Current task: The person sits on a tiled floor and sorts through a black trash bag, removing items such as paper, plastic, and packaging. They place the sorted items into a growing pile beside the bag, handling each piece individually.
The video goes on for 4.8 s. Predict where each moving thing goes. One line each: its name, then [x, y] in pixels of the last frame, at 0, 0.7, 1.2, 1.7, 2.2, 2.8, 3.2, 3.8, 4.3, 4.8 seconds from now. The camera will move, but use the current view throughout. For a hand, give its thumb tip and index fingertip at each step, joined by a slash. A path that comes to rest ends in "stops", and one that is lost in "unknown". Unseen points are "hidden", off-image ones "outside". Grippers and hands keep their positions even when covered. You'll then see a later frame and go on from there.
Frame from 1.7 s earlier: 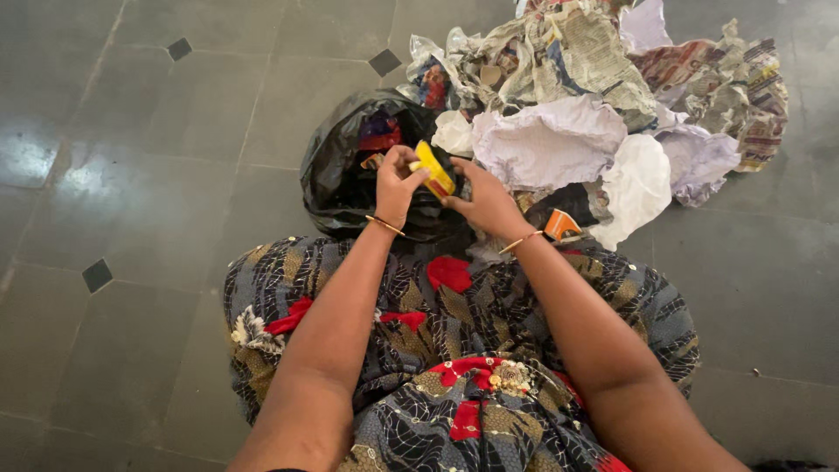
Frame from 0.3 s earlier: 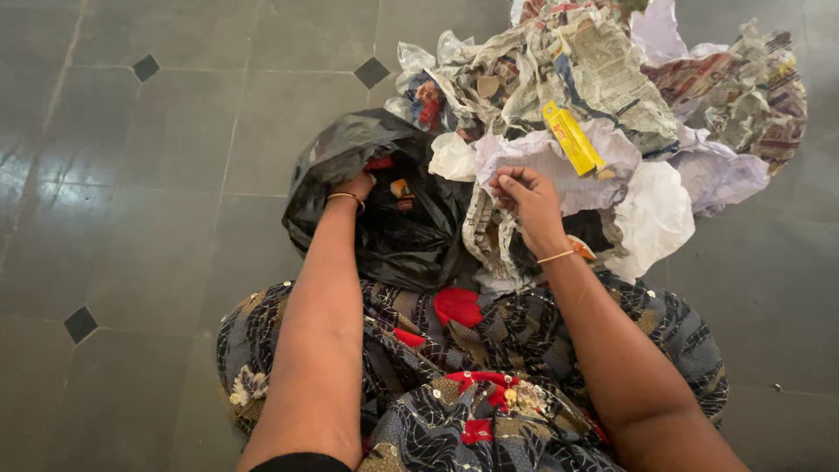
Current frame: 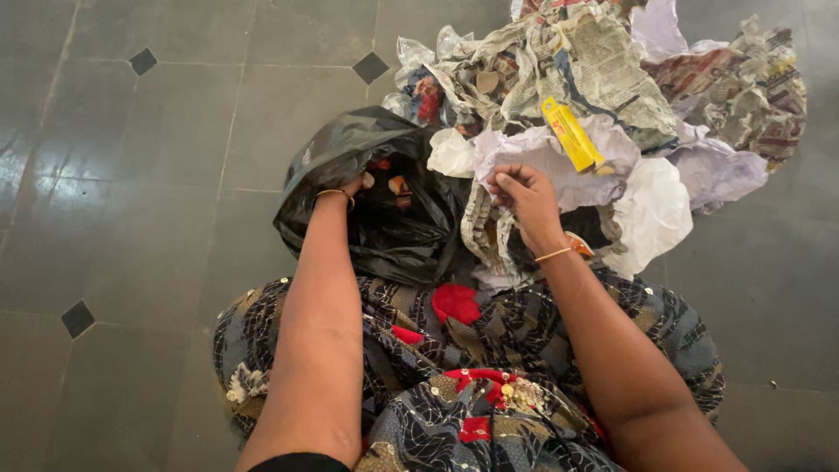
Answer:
Colgate toothpaste box: [380, 163] [447, 199] [522, 153] [596, 111] [599, 130] [586, 174] stops
orange paper cup: [397, 185] [397, 185] [397, 185] [397, 185] [403, 199] [439, 186] [448, 186] stops
left hand: [369, 166]/[362, 134] [421, 214]/[422, 189] [425, 179]/[411, 156] [385, 216]/[376, 195] [394, 208]/[388, 201] [430, 173]/[434, 180] [439, 175]/[440, 181] [444, 179]/[441, 189] [449, 177]/[450, 182] [443, 172]/[445, 179]
right hand: [502, 176]/[497, 173] [459, 216]/[462, 179] [539, 151]/[550, 133] [553, 157]/[582, 122] [543, 153]/[558, 134] [462, 202]/[469, 183] [459, 203]/[461, 184] [470, 200]/[468, 189] [475, 196]/[473, 188] [466, 195]/[470, 190]

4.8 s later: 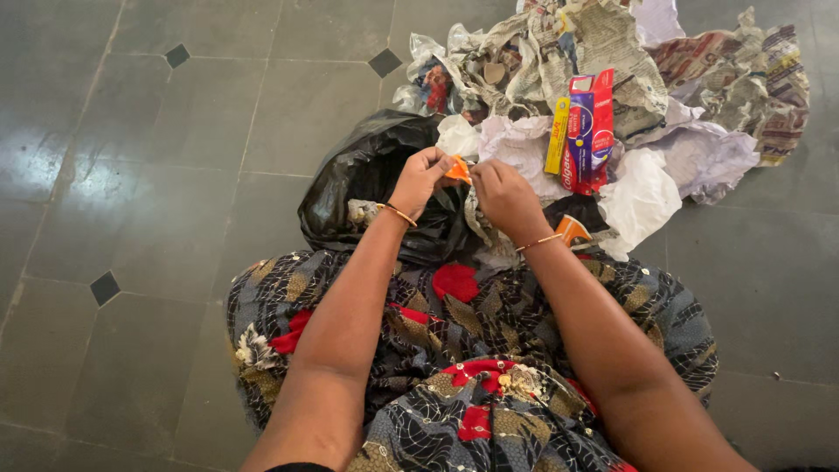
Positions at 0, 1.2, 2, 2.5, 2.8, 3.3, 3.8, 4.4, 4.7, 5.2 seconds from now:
orange paper cup: [459, 170] [478, 159] [475, 164] [474, 158] [567, 89] [675, 69] stops
orange paper cup: hidden [408, 178] [408, 178] [408, 178] [410, 177] [413, 176] [415, 176] [466, 171] [474, 171] [474, 171]
left hand: [451, 157]/[453, 165] [473, 163]/[478, 160] [470, 161]/[461, 171] [462, 157]/[460, 159] [418, 162]/[412, 163] [418, 190]/[411, 177] [413, 173]/[409, 180] [449, 170]/[465, 181] [458, 171]/[476, 180] [465, 166]/[477, 178]
right hand: [473, 178]/[477, 174] [483, 163]/[490, 151] [488, 171]/[494, 167] [478, 175]/[485, 163] [571, 113]/[576, 95] [571, 123]/[570, 110] [507, 155]/[502, 148] [475, 178]/[477, 161] [482, 175]/[481, 157] [483, 175]/[490, 163]

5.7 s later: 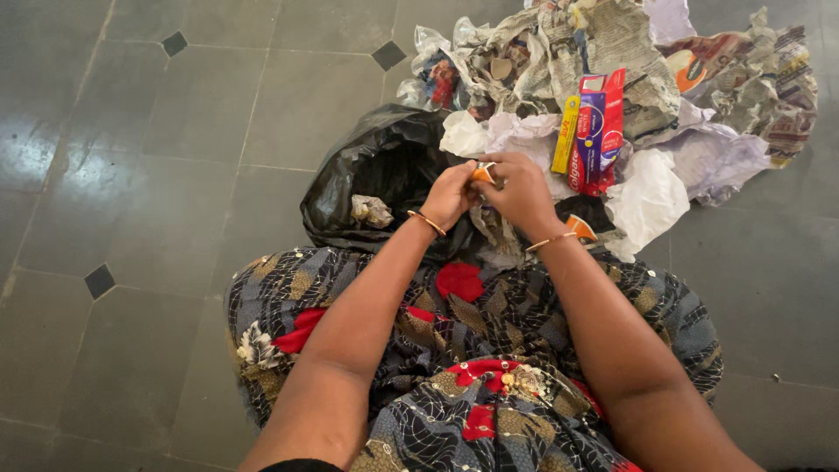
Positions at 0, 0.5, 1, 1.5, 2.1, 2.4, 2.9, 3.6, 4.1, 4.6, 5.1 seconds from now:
orange paper cup: [482, 172] [469, 172] [582, 76] [530, 80] stops
orange paper cup: hidden hidden hidden hidden hidden hidden [416, 168] [457, 184] [463, 182] [461, 188] [449, 184]
left hand: [469, 163]/[479, 174] [457, 158]/[470, 168] [415, 197]/[414, 192] [447, 223]/[441, 220] [373, 160]/[370, 156] [382, 155]/[376, 148] [422, 178]/[410, 169] [462, 193]/[456, 177] [456, 184]/[460, 174] [458, 193]/[455, 192] [440, 173]/[430, 177]
right hand: [477, 183]/[482, 175] [477, 189]/[476, 176] [566, 127]/[603, 86] [545, 138]/[564, 102] [488, 172]/[484, 162] [484, 179]/[480, 170] [483, 181]/[479, 174] [470, 196]/[470, 186] [473, 192]/[470, 183] [474, 198]/[472, 192] [469, 204]/[462, 193]

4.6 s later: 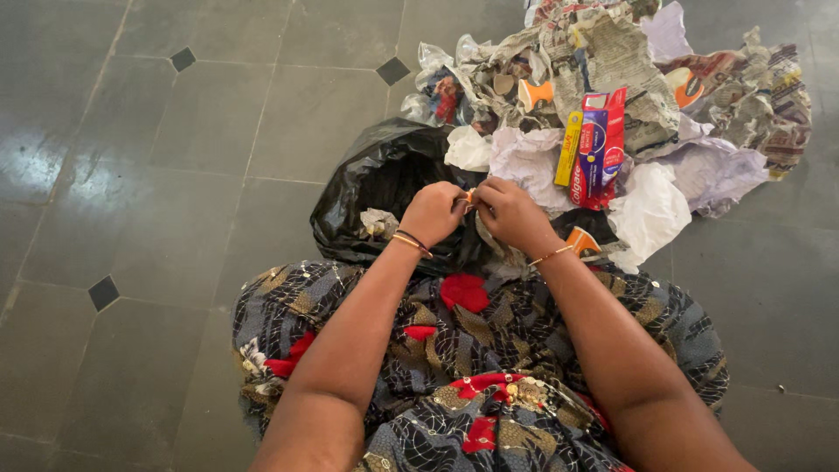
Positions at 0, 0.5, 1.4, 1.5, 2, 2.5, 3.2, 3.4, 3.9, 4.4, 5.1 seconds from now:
orange paper cup: [468, 198] [455, 193] [599, 75] [566, 75] stops
crumpled newspaper sheet with dark print: [379, 224] [379, 224] [411, 207] [414, 205] [430, 196] [466, 199] [488, 159] [472, 148] [445, 166] [455, 180] [464, 181]
left hand: [464, 202]/[461, 200] [445, 181]/[436, 185] [390, 220]/[385, 207] [390, 221]/[385, 209] [424, 185]/[426, 168] [466, 199]/[462, 153] [443, 171]/[448, 162] [416, 154]/[424, 140] [391, 146]/[389, 132] [427, 160]/[426, 140] [437, 166]/[440, 156]
right hand: [480, 206]/[478, 200] [476, 212]/[468, 201] [599, 130]/[641, 96] [574, 137]/[593, 110] [489, 188]/[487, 173] [473, 218]/[472, 172] [533, 151]/[532, 143] [534, 153]/[531, 145] [534, 158]/[520, 169] [504, 171]/[501, 145] [495, 182]/[520, 145]

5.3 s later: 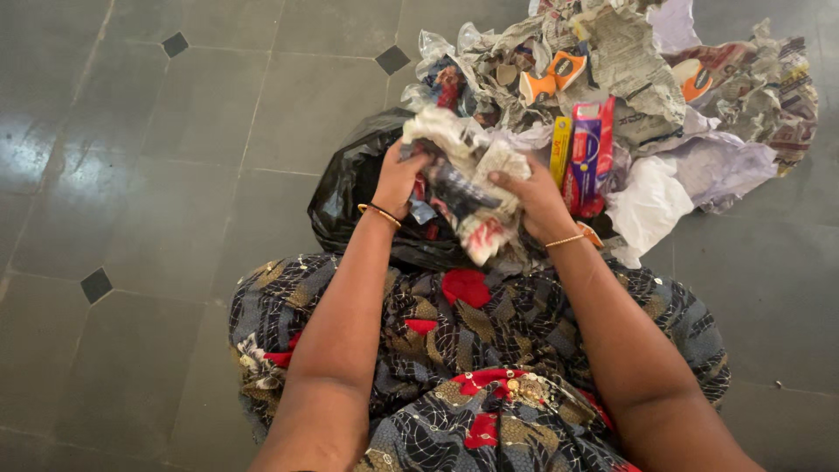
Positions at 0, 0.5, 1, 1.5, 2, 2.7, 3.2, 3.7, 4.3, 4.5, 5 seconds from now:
crumpled newspaper sheet with dark print: [465, 177] [464, 170] [508, 158] [683, 61] [704, 62] stops
small red wrapper: [431, 232] [431, 232] [431, 232] hidden hidden [475, 186] [630, 119] [613, 126] stops
open black trash bag: [380, 189] [380, 189] [380, 189] [380, 189] [380, 189] [380, 189] [380, 189] [408, 189] [373, 175] [354, 176] [337, 195]
left hand: [429, 156]/[433, 140] [391, 128]/[393, 135] [419, 141]/[421, 136] [428, 230]/[425, 223] [435, 225]/[434, 220] [460, 182]/[462, 180] [387, 225]/[381, 216] [394, 232]/[388, 226] [329, 194]/[322, 192] [308, 196]/[299, 195] [310, 210]/[301, 206]
right hand: [494, 176]/[497, 153] [523, 152]/[536, 147] [599, 124]/[615, 123] [686, 122]/[739, 110] [586, 134]/[599, 115] [476, 201]/[474, 173] [610, 124]/[632, 88] [516, 165]/[510, 153] [471, 214]/[463, 202] [470, 220]/[461, 206] [468, 225]/[457, 211]

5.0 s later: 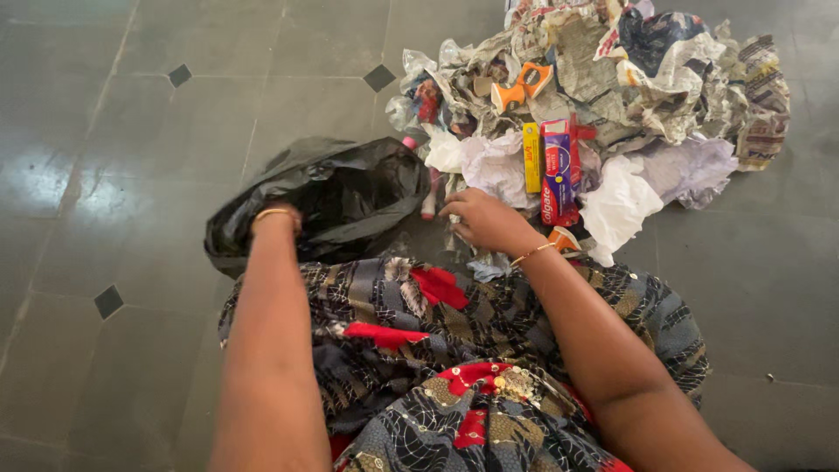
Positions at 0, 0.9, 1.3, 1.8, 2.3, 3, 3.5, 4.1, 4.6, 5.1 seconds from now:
crumpled black plastic bag: hidden outside outside outside outside outside outside outside [521, 203] [501, 198]
heap of crumpled paper: [579, 115] [587, 118] [554, 111] [485, 98] [519, 106] stops
left hand: [299, 217]/[290, 214] [386, 245]/[380, 223] [408, 244]/[407, 219] [400, 226]/[388, 200] [400, 222]/[393, 207] [409, 222]/[400, 201] [408, 222]/[399, 204] [412, 210]/[400, 190] [443, 185]/[447, 173] [409, 178]/[427, 169]
right hand: [454, 229]/[443, 216] [649, 193]/[669, 192] [570, 182]/[586, 173] [498, 181]/[512, 166] [631, 195]/[647, 171] [793, 418]/[807, 414] [804, 331]/[811, 320] [749, 212]/[751, 209] [487, 324]/[478, 315] [585, 221]/[599, 208]

